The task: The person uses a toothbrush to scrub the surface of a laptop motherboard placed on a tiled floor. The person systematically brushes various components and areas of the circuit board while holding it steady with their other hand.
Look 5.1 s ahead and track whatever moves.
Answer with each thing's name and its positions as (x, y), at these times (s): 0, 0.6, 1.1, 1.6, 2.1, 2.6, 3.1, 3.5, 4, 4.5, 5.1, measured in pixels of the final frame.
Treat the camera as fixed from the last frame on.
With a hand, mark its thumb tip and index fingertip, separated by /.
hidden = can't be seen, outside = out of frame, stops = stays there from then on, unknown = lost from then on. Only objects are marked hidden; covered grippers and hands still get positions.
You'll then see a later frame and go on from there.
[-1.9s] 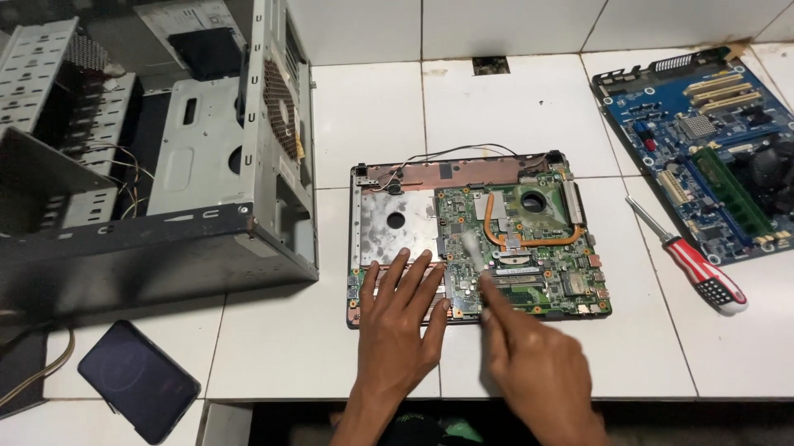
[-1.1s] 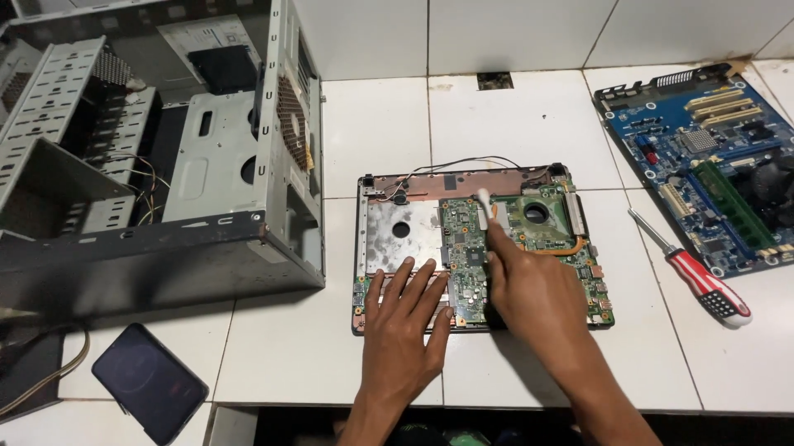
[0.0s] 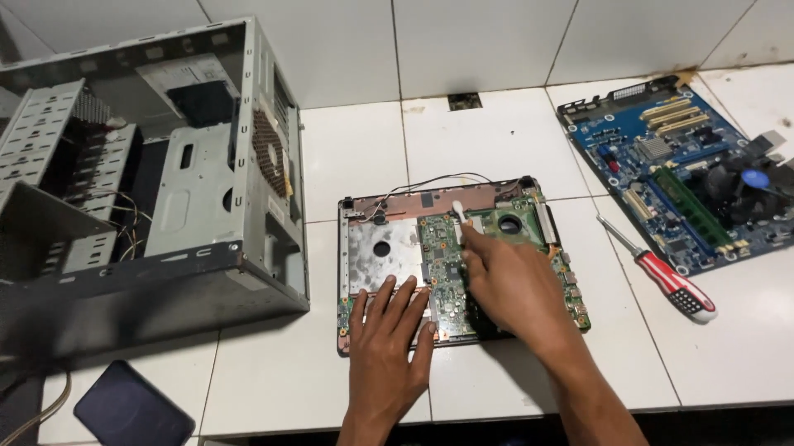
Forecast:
white and purple toothbrush: (465, 225) (454, 246) (485, 319) (489, 337) (469, 333) (465, 354) (476, 375) (480, 364) (470, 355) (472, 344) (489, 320)
right hand: (471, 254)/(464, 227) (456, 280)/(451, 247) (505, 370)/(489, 320) (505, 394)/(492, 341) (487, 385)/(475, 330) (491, 398)/(473, 346) (500, 389)/(495, 391) (512, 399)/(483, 362) (504, 390)/(479, 344) (501, 386)/(479, 338) (508, 373)/(491, 328)

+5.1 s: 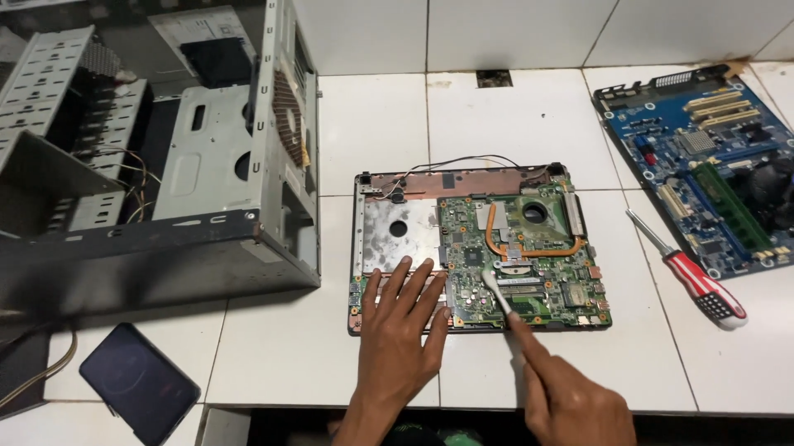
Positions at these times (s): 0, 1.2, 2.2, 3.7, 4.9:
white and purple toothbrush: (509, 312) (471, 300) (496, 210) (489, 208) (522, 324)
right hand: (524, 368)/(510, 321) (483, 351)/(477, 299) (507, 247)/(499, 215) (494, 242)/(487, 213) (547, 377)/(526, 324)

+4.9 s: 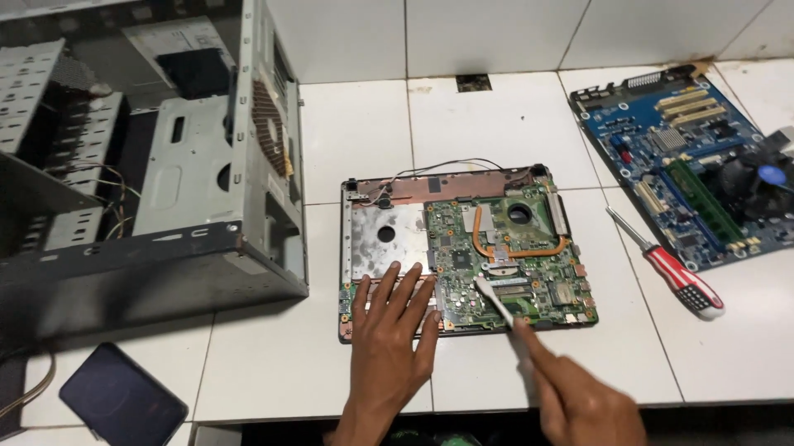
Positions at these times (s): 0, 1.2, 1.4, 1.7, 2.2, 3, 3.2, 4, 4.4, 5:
white and purple toothbrush: (514, 322) (495, 315) (502, 310) (494, 337) (508, 335) (506, 312) (491, 328) (486, 289) (470, 266) (515, 330)
right hand: (540, 374)/(517, 322) (520, 368)/(503, 319) (518, 364)/(501, 317) (523, 382)/(500, 336) (537, 378)/(510, 337) (527, 361)/(507, 316) (531, 365)/(506, 319) (503, 340)/(490, 288) (488, 317)/(475, 267) (538, 365)/(524, 324)

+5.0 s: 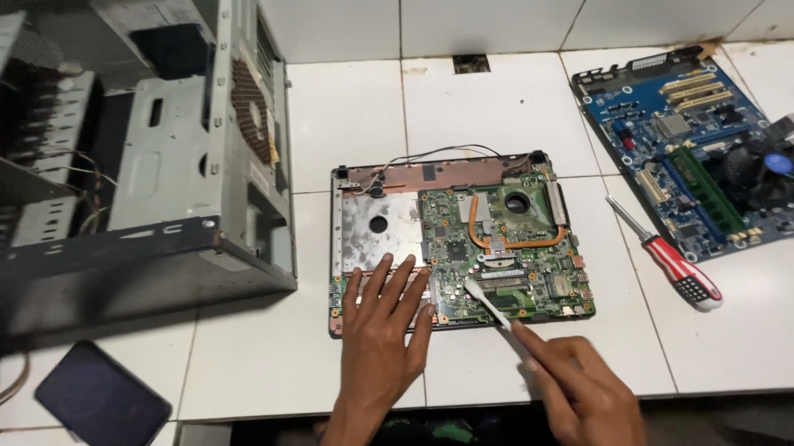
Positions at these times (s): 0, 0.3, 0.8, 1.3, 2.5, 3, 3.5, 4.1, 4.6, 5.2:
white and purple toothbrush: (510, 326) (559, 337) (547, 307) (551, 325) (555, 331) (555, 326) (561, 350) (556, 340) (630, 334) (616, 312)
right hand: (533, 362)/(519, 320) (585, 381)/(567, 336) (559, 360)/(554, 315) (556, 379)/(554, 328) (555, 384)/(556, 332) (561, 381)/(566, 334) (567, 389)/(575, 345) (567, 389)/(574, 342) (662, 355)/(641, 321) (639, 322)/(638, 304)

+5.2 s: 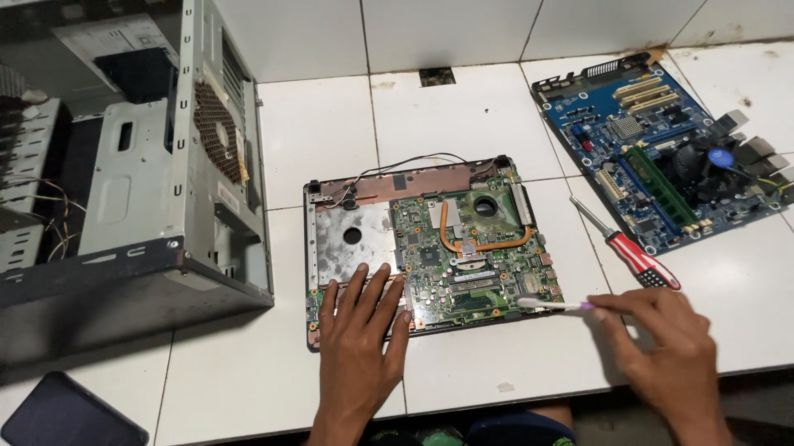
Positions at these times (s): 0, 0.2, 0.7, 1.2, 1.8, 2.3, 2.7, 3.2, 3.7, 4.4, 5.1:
white and purple toothbrush: (584, 306) (589, 305) (586, 305) (611, 312) (600, 319) (590, 320) (534, 330) (496, 334) (483, 333) (486, 310) (433, 339)
right hand: (606, 314)/(604, 297) (603, 315)/(603, 298) (607, 312)/(603, 298) (632, 317)/(625, 306) (614, 323)/(611, 312) (598, 328)/(596, 317) (549, 340)/(548, 325) (498, 343)/(502, 331) (493, 343)/(499, 330) (494, 322)/(495, 311) (430, 373)/(442, 339)

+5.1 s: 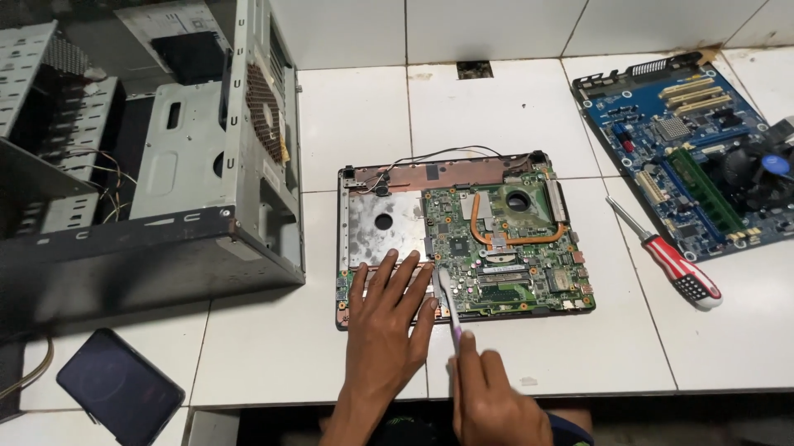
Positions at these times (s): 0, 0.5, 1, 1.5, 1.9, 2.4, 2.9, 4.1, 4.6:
white and purple toothbrush: (457, 328) (457, 337) (454, 308) (458, 313) (542, 341) (515, 334) (492, 319) (477, 289) (468, 299)
right hand: (453, 361)/(466, 329) (455, 366)/(466, 331) (445, 353)/(457, 313) (464, 364)/(462, 310) (566, 389)/(542, 347) (526, 391)/(515, 333) (515, 364)/(494, 325) (495, 340)/(483, 292) (490, 344)/(480, 300)

